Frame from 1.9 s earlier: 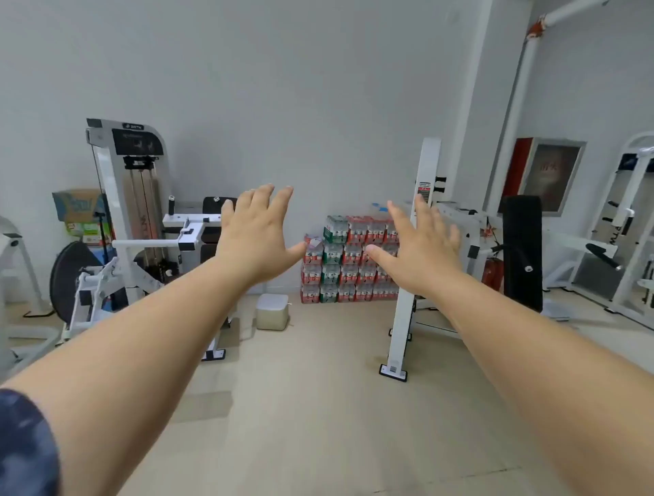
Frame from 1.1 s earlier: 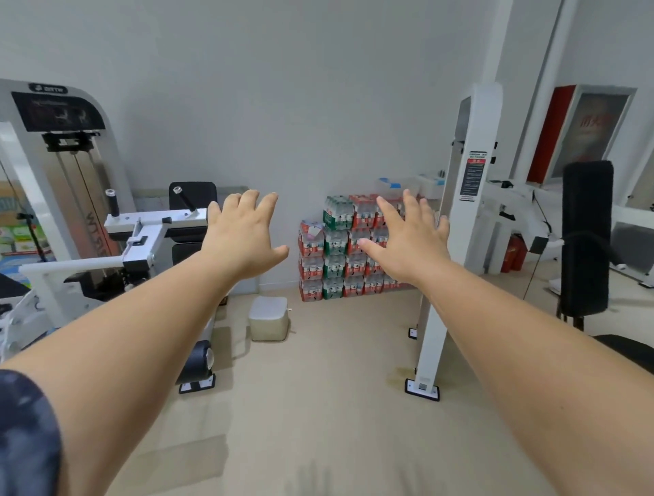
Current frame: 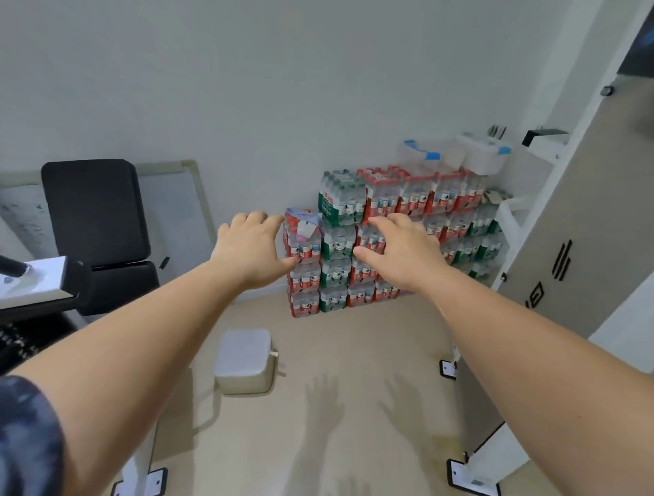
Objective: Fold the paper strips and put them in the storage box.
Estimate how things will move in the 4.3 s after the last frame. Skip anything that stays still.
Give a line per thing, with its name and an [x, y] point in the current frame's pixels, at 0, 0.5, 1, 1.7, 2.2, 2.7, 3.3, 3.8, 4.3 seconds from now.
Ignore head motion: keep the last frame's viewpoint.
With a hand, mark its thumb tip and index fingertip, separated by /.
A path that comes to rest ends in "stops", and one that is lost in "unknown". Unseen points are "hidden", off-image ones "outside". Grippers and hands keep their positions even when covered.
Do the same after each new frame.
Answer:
light blue strip: [306, 218] [306, 218] [306, 218] [306, 218] [306, 218] [310, 203] [315, 163] [347, 160] [346, 175]
left hand: [298, 254]/[281, 213] [320, 204]/[304, 187] [303, 199]/[295, 191] [308, 208]/[302, 207] [310, 225]/[310, 220] [311, 201]/[310, 195] [318, 148]/[317, 145] [344, 148]/[344, 146] [341, 161]/[341, 163]
right hand: [355, 245]/[372, 216] [353, 201]/[360, 192] [321, 198]/[328, 196] [315, 209]/[319, 213] [315, 229]/[317, 226] [317, 201]/[315, 201] [321, 146]/[319, 145] [353, 148]/[351, 144] [347, 166]/[353, 166]

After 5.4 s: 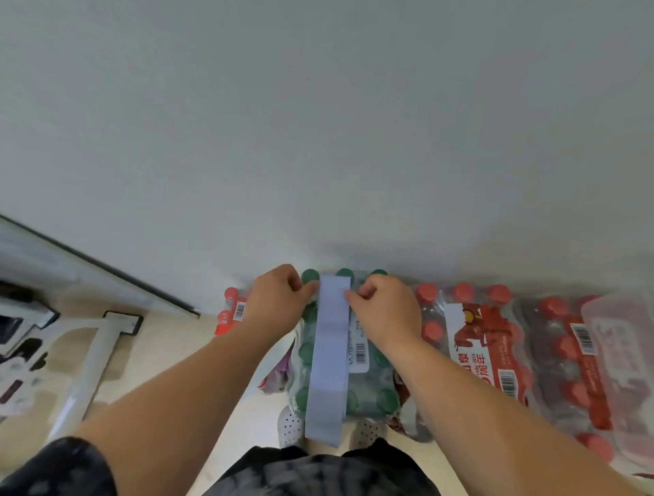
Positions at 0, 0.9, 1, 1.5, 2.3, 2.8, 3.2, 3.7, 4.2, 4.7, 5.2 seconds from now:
light blue strip: [329, 358] [326, 341] stops
off-white strip: [274, 360] [271, 357] [275, 360] [267, 361] [233, 358] [256, 453] outside [450, 482] [399, 406] [384, 359] [384, 366]
left hand: [311, 279]/[295, 293] [232, 341]/[238, 331] [242, 342]/[250, 326] [234, 345]/[246, 324] [172, 359]/[185, 350] outside outside [464, 486]/[466, 495] [393, 370]/[391, 377] [370, 287]/[376, 290] [361, 308]/[384, 293]
right hand: [348, 287]/[359, 301] [244, 341]/[259, 337] [251, 336]/[268, 330] [252, 329]/[263, 319] [194, 372]/[200, 359] outside/[253, 487] outside [491, 495]/outside [413, 373]/[433, 401] [403, 299]/[399, 295] [398, 320]/[385, 297]

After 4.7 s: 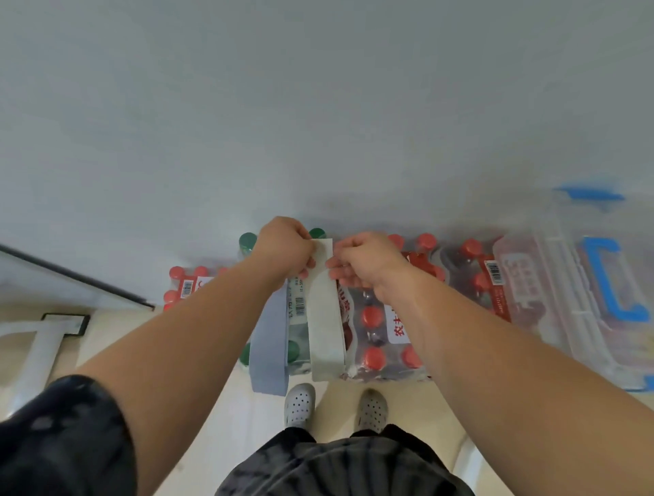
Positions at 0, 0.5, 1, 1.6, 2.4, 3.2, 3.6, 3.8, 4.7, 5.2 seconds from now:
pink-purple strip: [183, 362] [183, 362] [183, 362] [188, 351] [185, 352] [134, 340] [294, 391] [366, 430] [395, 319] [394, 315]
left hand: [305, 244]/[311, 246] [296, 263]/[317, 247] [183, 329]/[192, 322] [145, 344]/[150, 339] [174, 342]/[160, 351] [65, 309]/[51, 313] [282, 397]/[279, 409] [373, 416]/[374, 429] [391, 248]/[397, 256] [383, 239]/[375, 238]
right hand: [336, 252]/[333, 248] [333, 271]/[321, 253] [249, 284]/[243, 288] [175, 348]/[180, 337] [170, 335]/[174, 343] [124, 370]/[112, 361] [316, 425]/[314, 451] [398, 446]/[398, 468] [416, 271]/[408, 281] [406, 263]/[402, 262]

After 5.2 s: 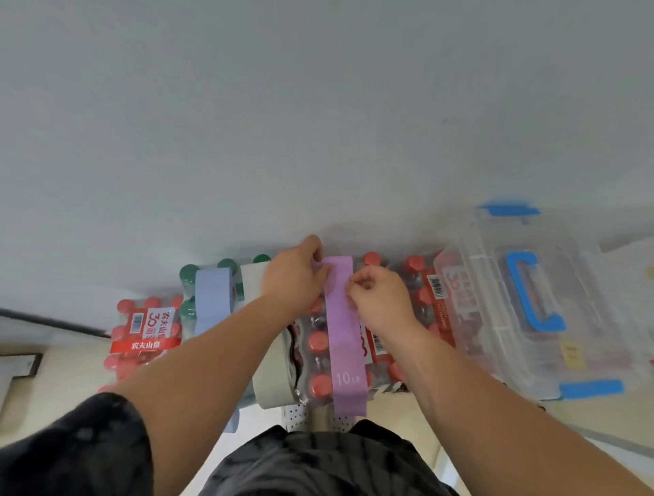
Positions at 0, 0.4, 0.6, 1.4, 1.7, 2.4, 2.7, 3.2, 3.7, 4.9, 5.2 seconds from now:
light blue strip: [214, 302] [214, 302] [214, 302] [194, 352] [153, 374] outside outside outside outside outside outside
pink-purple strip: [344, 335] [342, 296] stops
left hand: [326, 262]/[317, 262] [228, 309]/[216, 303] [196, 311]/[183, 304] [202, 275]/[204, 275] [188, 298]/[175, 300] outside outside outside outside outside outside
right hand: [350, 285]/[345, 284] [262, 297]/[262, 298] [228, 296]/[231, 288] [224, 275]/[230, 279] [203, 299]/[201, 302] outside outside outside outside outside outside

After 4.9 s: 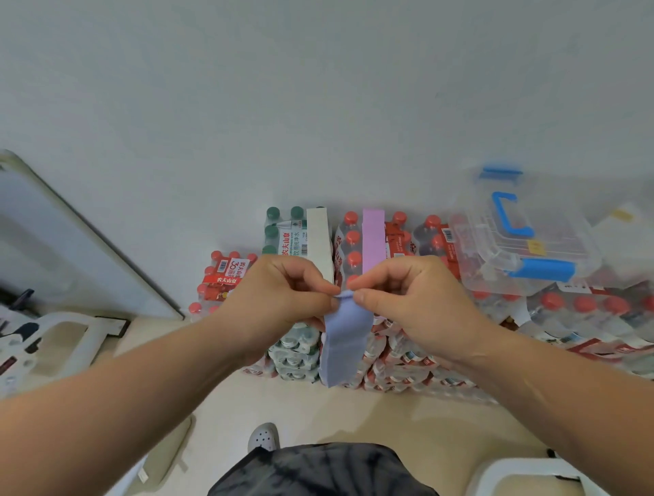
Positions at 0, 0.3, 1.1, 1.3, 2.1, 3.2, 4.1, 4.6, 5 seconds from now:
light blue strip: [345, 335] [347, 345] [373, 335] [374, 338] [351, 344] [347, 328] [368, 315] [363, 317] [357, 318]
left hand: [333, 307]/[335, 302] [345, 309]/[343, 299] [359, 298]/[369, 289] [360, 296]/[370, 285] [349, 298]/[349, 291] [342, 296]/[345, 285] [360, 290]/[360, 274] [353, 283]/[356, 276] [345, 276]/[347, 272]
right hand: [354, 294]/[349, 287] [359, 307]/[356, 296] [370, 296]/[374, 291] [372, 293]/[376, 287] [352, 296]/[354, 286] [358, 289]/[361, 283] [371, 278]/[378, 274] [372, 273]/[377, 272] [364, 286]/[375, 271]

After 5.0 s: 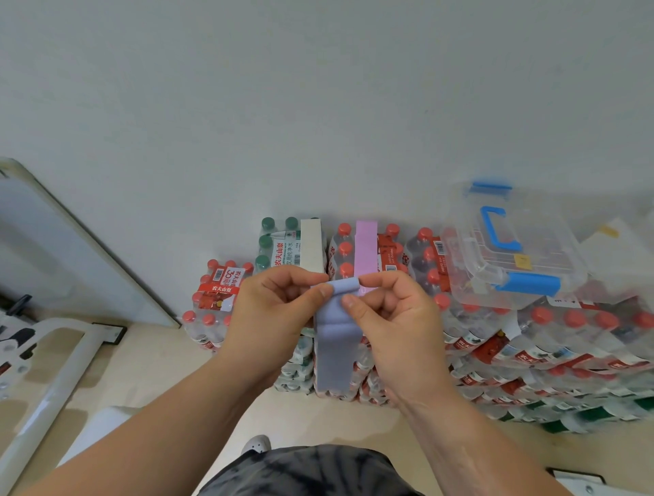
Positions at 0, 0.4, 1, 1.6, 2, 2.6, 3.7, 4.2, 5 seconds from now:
light blue strip: [337, 329] [345, 329] [350, 339] [340, 341] [349, 321] [367, 313] [376, 317] [377, 309] [376, 316]
left hand: [327, 288]/[329, 283] [326, 288]/[331, 288] [336, 302]/[341, 294] [340, 297]/[342, 283] [341, 291]/[346, 280] [352, 281]/[354, 274] [364, 284]/[366, 271] [366, 285]/[369, 273] [365, 289]/[368, 264]
right hand: [345, 298]/[355, 284] [343, 300]/[362, 277] [357, 292]/[363, 288] [360, 289]/[364, 285] [359, 292]/[371, 284] [370, 288]/[379, 273] [389, 277]/[390, 273] [380, 281]/[386, 272] [382, 275]/[388, 275]

